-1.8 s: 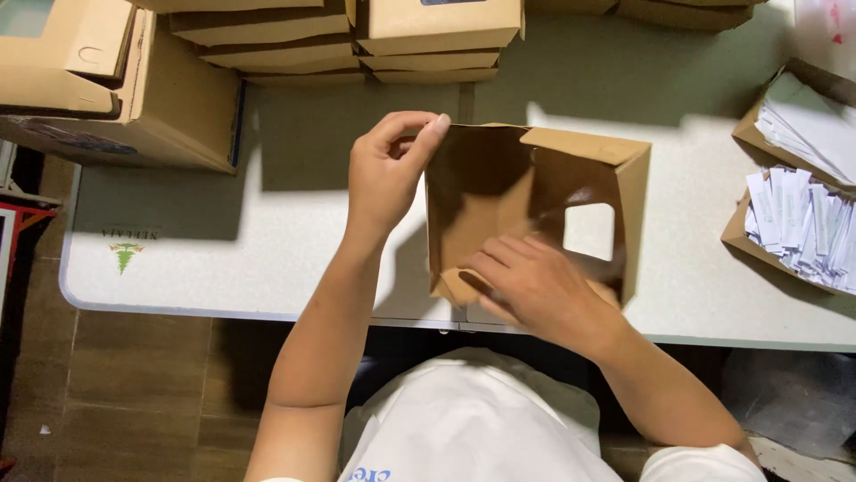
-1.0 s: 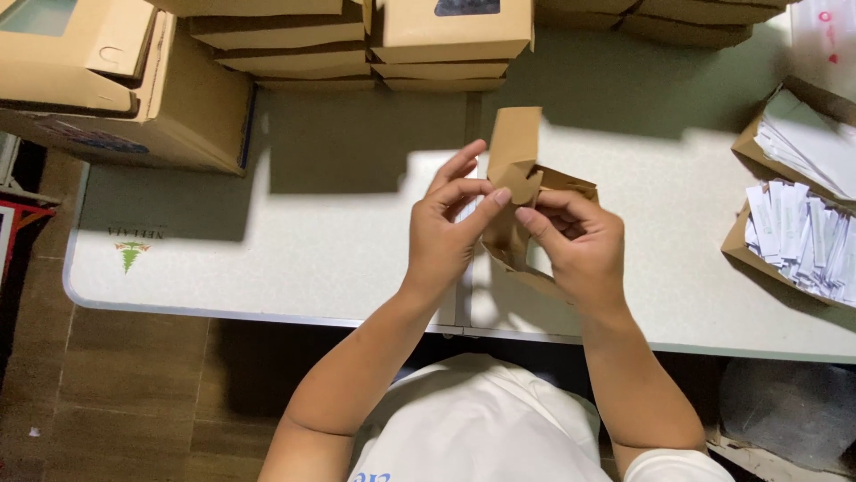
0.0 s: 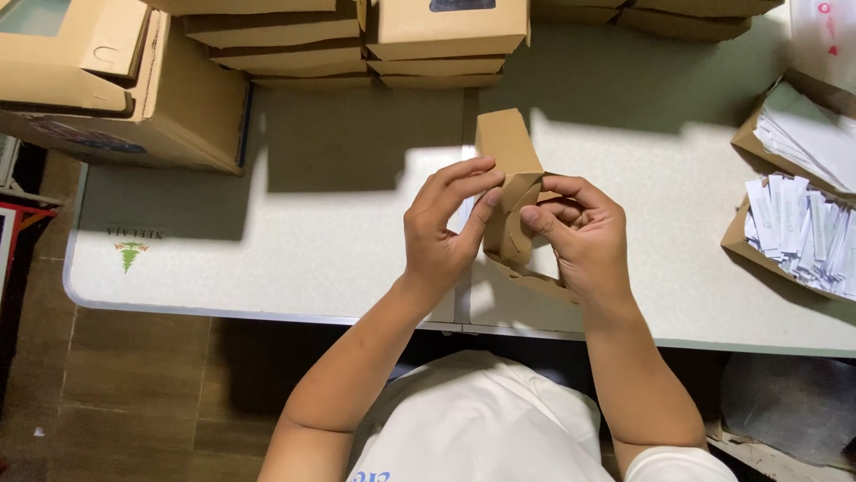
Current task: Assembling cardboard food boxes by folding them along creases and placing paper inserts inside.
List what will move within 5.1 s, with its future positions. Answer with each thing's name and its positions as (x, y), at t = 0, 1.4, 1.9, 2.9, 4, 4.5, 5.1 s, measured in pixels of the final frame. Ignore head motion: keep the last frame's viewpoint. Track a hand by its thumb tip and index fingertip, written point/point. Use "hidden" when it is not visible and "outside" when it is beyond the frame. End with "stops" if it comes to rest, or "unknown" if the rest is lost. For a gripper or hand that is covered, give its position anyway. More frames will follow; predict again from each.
brown cardboard food box with window: (522, 208) (532, 183) (532, 187) (530, 171) (488, 178) (476, 181) (458, 169)
left hand: (497, 192)/(500, 177) (489, 213)/(479, 224) (481, 206)/(478, 197) (366, 133)/(428, 138) (442, 165)/(446, 179) (430, 178)/(423, 199) (413, 186)/(418, 178)
right hand: (522, 205)/(535, 182) (536, 201)/(524, 204) (527, 203)/(530, 200) (550, 248)/(541, 268) (547, 170)/(536, 185) (585, 178)/(599, 147) (824, 254)/(848, 250)

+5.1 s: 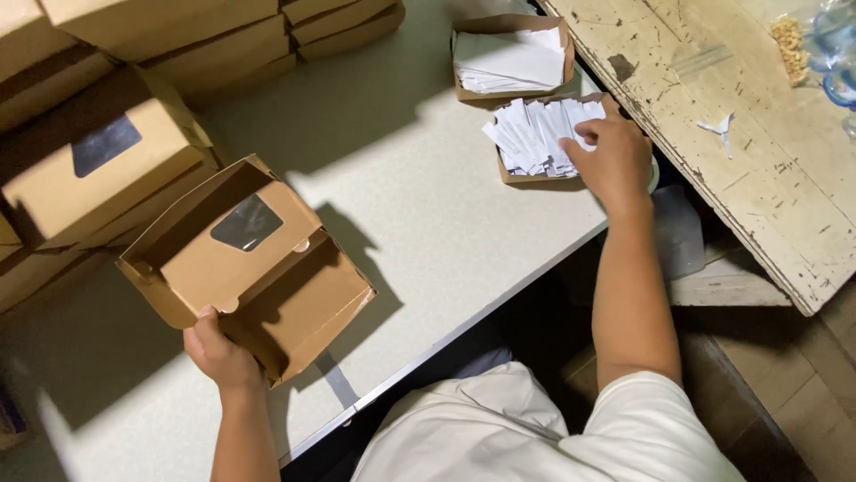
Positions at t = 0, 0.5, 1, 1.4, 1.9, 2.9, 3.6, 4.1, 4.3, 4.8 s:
narrow white paper packets: hidden hidden hidden hidden (529, 119) (269, 332) (283, 328) stops
white paper insert sheet: hidden hidden hidden hidden hidden hidden (503, 53) (515, 46) (504, 36) (246, 293)
left hand: (215, 318)/(218, 307) (216, 323)/(216, 305) (217, 317)/(219, 303) (215, 312)/(218, 295) (209, 309)/(222, 321) (212, 309)/(230, 315) (204, 308)/(222, 319) (200, 307)/(228, 307) (204, 307)/(220, 334) (207, 307)/(229, 311)
right hand: (565, 145)/(577, 133) (578, 139)/(575, 142) (528, 149)/(538, 138) (543, 145)/(547, 139) (534, 126)/(539, 128) (277, 350)/(281, 326) (519, 86)/(525, 58) (547, 57)/(536, 50) (541, 43)/(524, 28) (285, 267)/(278, 280)

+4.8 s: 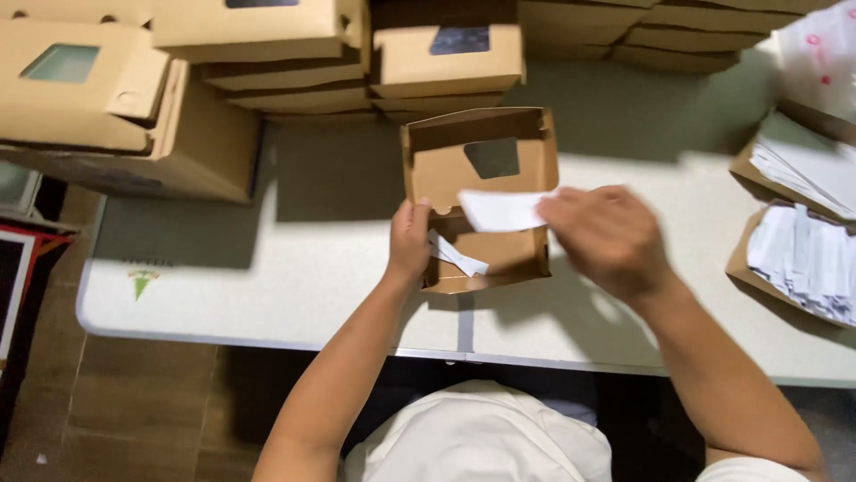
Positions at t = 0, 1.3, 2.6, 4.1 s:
brown cardboard food box with window: (481, 194) (505, 211) (468, 192) (466, 164)
white paper insert sheet: (506, 210) (506, 230) hidden hidden
left hand: (422, 201)/(432, 215) (420, 211)/(434, 178) (426, 201)/(394, 182) (476, 233)/(467, 236)
right hand: (553, 211)/(537, 217) (573, 194)/(577, 169) (514, 265)/(511, 199) (506, 243)/(496, 187)

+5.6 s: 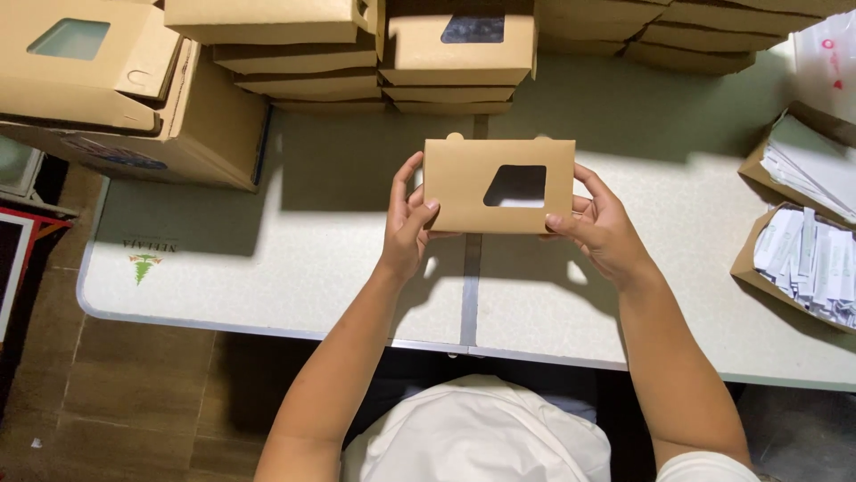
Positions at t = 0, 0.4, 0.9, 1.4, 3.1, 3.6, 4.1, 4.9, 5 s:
brown cardboard food box with window: (498, 185) (535, 116) (469, 22) (464, 12) (470, 20) stops
flat cardboard box blank with window: (83, 56) (83, 56) (83, 56) (83, 56) outside hidden hidden (511, 246) (511, 246)
left hand: (434, 203)/(417, 155) (419, 192)/(424, 168) (447, 200)/(446, 182) (448, 203)/(446, 182) (438, 205)/(433, 214) (441, 210)/(440, 188) (435, 196)/(436, 187) (431, 187)/(425, 171) (431, 186)/(426, 171)
right hand: (546, 221)/(557, 160) (591, 156)/(607, 107) (539, 29)/outside (533, 18)/(557, 17) (3, 11)/(39, 31) unknown

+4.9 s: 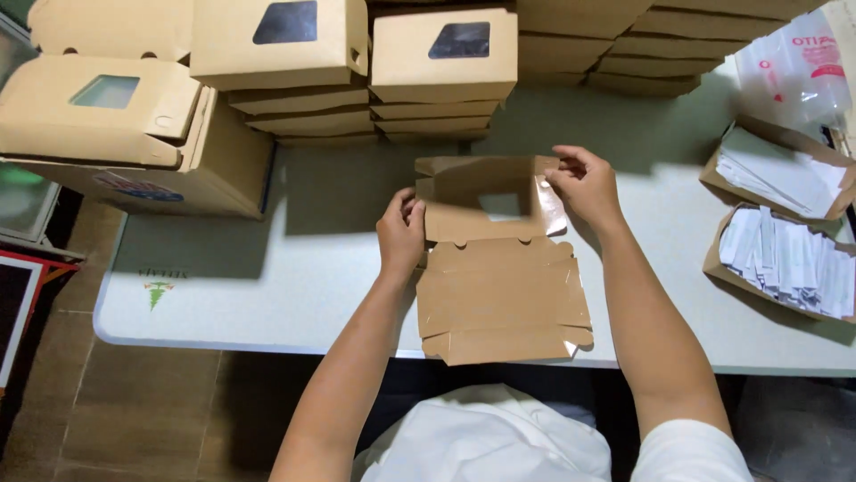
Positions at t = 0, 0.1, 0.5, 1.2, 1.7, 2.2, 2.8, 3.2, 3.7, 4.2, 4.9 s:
flat cardboard box blank with window: (498, 257) (497, 257) (497, 259) (493, 268) (493, 265) (496, 267) (487, 270) (481, 274) stops
left hand: (419, 204)/(413, 190) (419, 203)/(413, 190) (420, 203)/(414, 189) (428, 207)/(421, 194) (421, 211)/(413, 189) (421, 208)/(413, 187) (416, 206)/(413, 189) (417, 202)/(419, 194) (425, 206)/(431, 199) stops
right hand: (546, 177)/(554, 150) (549, 179)/(555, 152) (571, 165)/(575, 141) (842, 236)/(855, 224) (755, 207)/(767, 189) (490, 178)/(490, 159) (443, 191)/(436, 183) (444, 198)/(449, 181) (444, 206)/(443, 202) (436, 212)/(442, 198) (443, 208)/(441, 202)

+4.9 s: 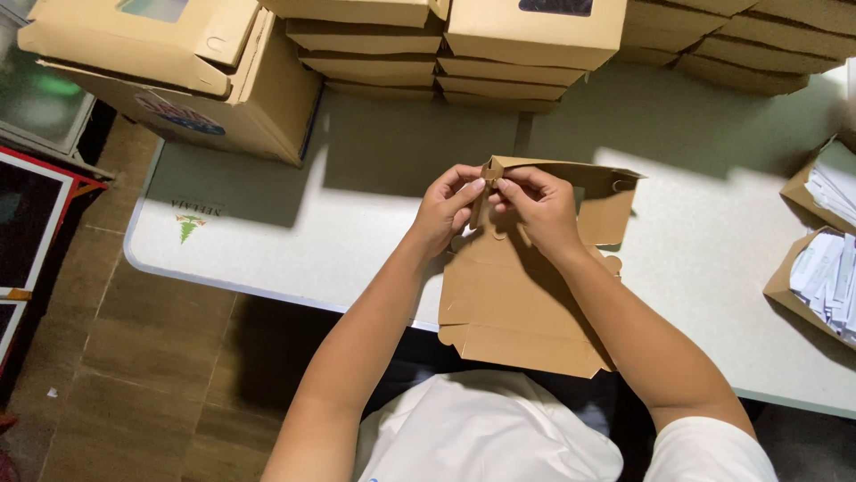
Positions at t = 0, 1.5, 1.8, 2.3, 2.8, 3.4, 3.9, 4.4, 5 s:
flat cardboard box blank with window: (532, 265) (526, 264) (536, 243) (559, 245) stops
left hand: (485, 182)/(488, 174) (478, 176)/(480, 153) (460, 164)/(464, 143) (615, 162)/(598, 186) (613, 163)/(612, 162) (628, 166)/(624, 162) (622, 170)/(615, 166) (622, 169)/(618, 173) (618, 171)/(621, 174)
right hand: (501, 183)/(499, 175) (528, 174)/(524, 169) (639, 162)/(670, 130) (619, 177)/(625, 169) (631, 171)/(636, 166) (649, 162)/(646, 166) (648, 162)/(648, 160) (642, 164)/(635, 161) (640, 167)/(641, 164)

